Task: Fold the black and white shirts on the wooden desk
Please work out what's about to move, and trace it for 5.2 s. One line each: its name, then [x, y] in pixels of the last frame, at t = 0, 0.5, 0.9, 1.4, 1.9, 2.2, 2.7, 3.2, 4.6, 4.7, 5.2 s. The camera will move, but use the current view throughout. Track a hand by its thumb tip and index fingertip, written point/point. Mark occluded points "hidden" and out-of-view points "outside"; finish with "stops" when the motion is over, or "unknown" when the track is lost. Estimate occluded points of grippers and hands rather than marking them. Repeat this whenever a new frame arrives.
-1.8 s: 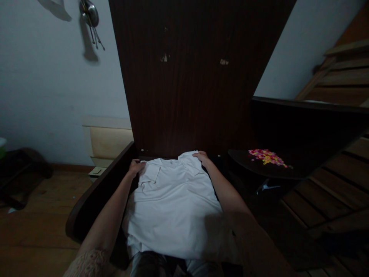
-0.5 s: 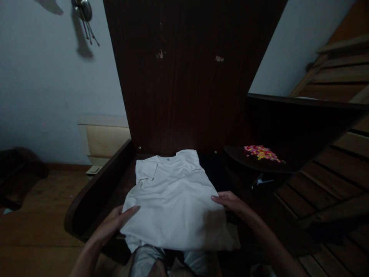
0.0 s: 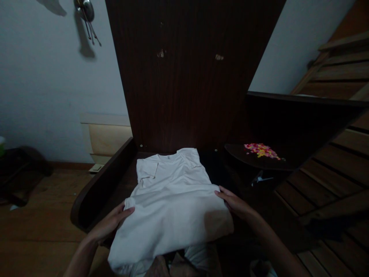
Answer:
left hand: [135, 207]/[138, 203] [134, 182]/[133, 185] [142, 171]/[139, 173] [144, 160]/[141, 161] [142, 156]/[140, 157] [143, 153]/[141, 156] [140, 156]/[138, 157] [143, 158]/[140, 154] [145, 158]/[143, 153] [146, 157]/[143, 155] [157, 146]/[154, 141]
right hand: [214, 192]/[212, 190] [214, 215]/[220, 216] [216, 217]/[220, 225] [198, 156]/[201, 156] [191, 147]/[195, 148] [195, 148]/[199, 149] [192, 150]/[195, 149] [192, 150]/[196, 150] [192, 148]/[195, 146] [192, 148]/[194, 145] [180, 143]/[178, 141]

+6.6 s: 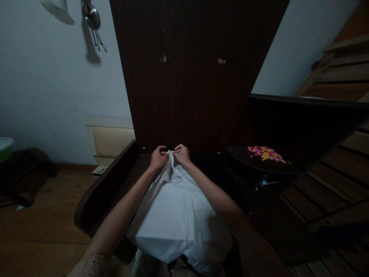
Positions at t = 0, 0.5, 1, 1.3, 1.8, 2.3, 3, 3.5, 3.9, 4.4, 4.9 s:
white T-shirt: [176, 212] [177, 211] [175, 211] [171, 211] [166, 203] [167, 192] [167, 209] [166, 211] [167, 210] [167, 203] [168, 201]
left hand: [168, 155]/[166, 148] [168, 154]/[167, 148] [166, 151]/[165, 142] [161, 148]/[165, 139] [159, 131]/[161, 125] [159, 120]/[160, 113] [167, 152]/[168, 149] [170, 158]/[177, 158] [171, 156]/[178, 156] [174, 142]/[175, 139] [180, 141]/[186, 141]
right hand: [174, 154]/[175, 151] [172, 152]/[172, 151] [178, 153]/[171, 143] [172, 157]/[165, 152] [177, 143]/[175, 141] [189, 121]/[189, 108] [191, 157]/[194, 154] [192, 165]/[191, 162] [192, 165]/[190, 160] [198, 146]/[198, 145] [204, 142]/[206, 140]

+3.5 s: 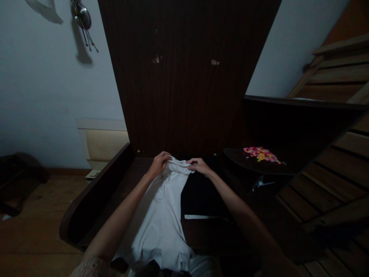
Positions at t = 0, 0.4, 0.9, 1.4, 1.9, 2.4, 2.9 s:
white T-shirt: [161, 218] [162, 217] [162, 209] [164, 207] stops
left hand: [165, 162]/[172, 161] [166, 160]/[173, 159] [169, 145]/[170, 142] [175, 144]/[181, 144] [184, 150]/[179, 143] [179, 162]/[174, 152] [168, 185]/[167, 186]
right hand: [188, 168]/[187, 165] [187, 168]/[186, 163] [194, 149]/[194, 147] [200, 145]/[202, 142] [181, 145]/[180, 145] [182, 144]/[185, 148] [189, 142]/[191, 147]

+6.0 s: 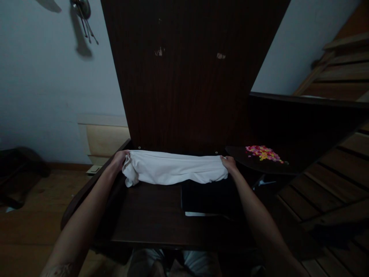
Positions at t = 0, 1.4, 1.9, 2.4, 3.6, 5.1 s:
white T-shirt: [175, 168] [178, 176] [178, 175] [178, 176] [180, 177] [181, 179]
right hand: [220, 157]/[220, 161] [215, 161]/[216, 162] stops

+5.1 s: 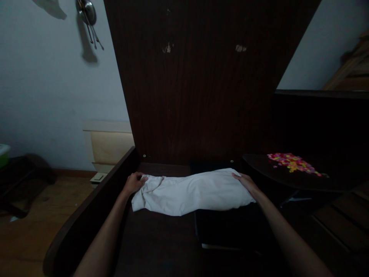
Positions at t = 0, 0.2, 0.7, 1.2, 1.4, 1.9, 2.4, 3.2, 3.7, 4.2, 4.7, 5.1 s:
white T-shirt: [191, 193] [192, 191] [195, 179] [196, 186] [192, 186] [192, 184] stops
left hand: [147, 177]/[145, 177] [144, 170]/[141, 174] [131, 162]/[128, 164] [132, 163]/[131, 164] [139, 168]/[136, 170] [144, 168]/[141, 174] [150, 192]/[148, 187] [139, 197]/[133, 196] [142, 206]/[133, 206] [141, 202]/[137, 204] [135, 203]/[129, 206] [134, 205]/[130, 206]
right hand: [232, 174]/[230, 174] [231, 173]/[230, 174] [260, 165]/[260, 163] [257, 165]/[258, 161] [242, 167]/[242, 167] [235, 169]/[235, 169] [241, 180]/[242, 179] [242, 178]/[242, 174] [241, 188]/[241, 181] stops

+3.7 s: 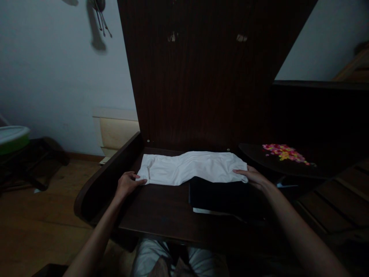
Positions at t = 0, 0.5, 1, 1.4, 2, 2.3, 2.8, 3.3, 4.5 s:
left hand: [145, 180]/[138, 180] [145, 177]/[141, 178] [140, 177]/[134, 180] [139, 178]/[135, 179] [131, 175]/[125, 171] [134, 180]/[132, 173] [135, 178]/[129, 173] unknown

